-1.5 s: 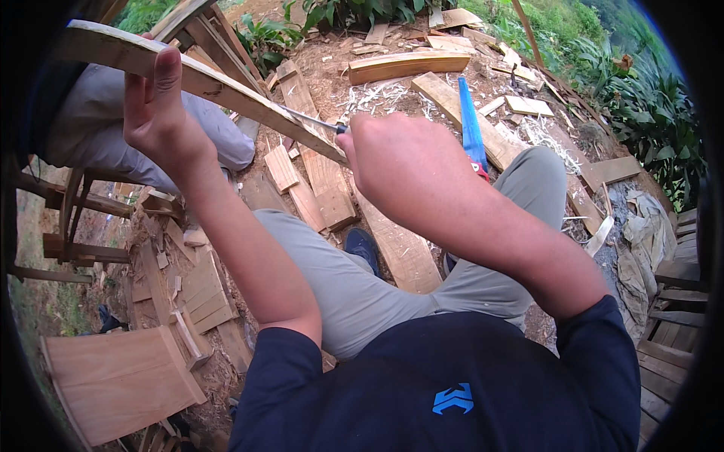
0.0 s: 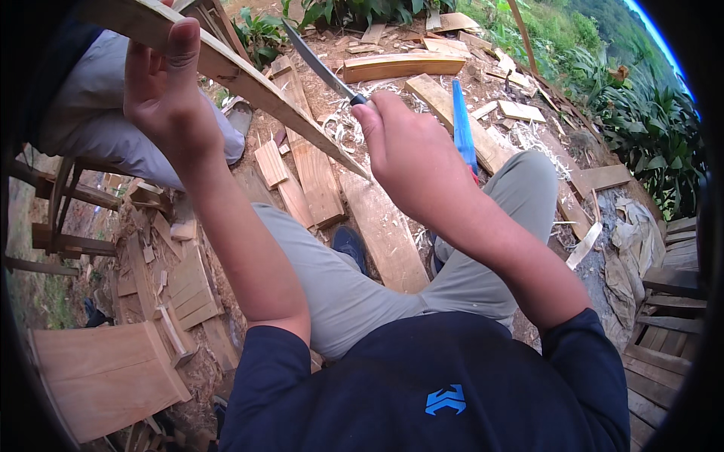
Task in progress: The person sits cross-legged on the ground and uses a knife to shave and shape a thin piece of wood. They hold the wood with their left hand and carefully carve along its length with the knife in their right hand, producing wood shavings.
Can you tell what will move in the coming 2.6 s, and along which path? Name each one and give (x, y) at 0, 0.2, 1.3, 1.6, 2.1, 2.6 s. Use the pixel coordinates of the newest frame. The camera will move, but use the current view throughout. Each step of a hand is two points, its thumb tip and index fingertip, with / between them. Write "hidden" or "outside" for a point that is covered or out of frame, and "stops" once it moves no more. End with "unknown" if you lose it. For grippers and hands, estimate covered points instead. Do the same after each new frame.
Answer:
long thin wooden strip: (241, 79) (243, 77) (242, 95) (253, 98) (243, 100) (245, 93)
curved-blade knife: (337, 86) (358, 158) (349, 154) (363, 112) (351, 150) (349, 159)
left hand: (182, 21)/(160, 8) (178, 19)/(157, 6) (151, 43)/(138, 29) (161, 34)/(147, 23) (148, 46)/(134, 36) (160, 31)/(137, 26)
right hand: (361, 129)/(381, 135) (374, 178)/(390, 181) (368, 166)/(373, 183) (380, 137)/(390, 144) (370, 152)/(373, 173) (362, 183)/(377, 183)

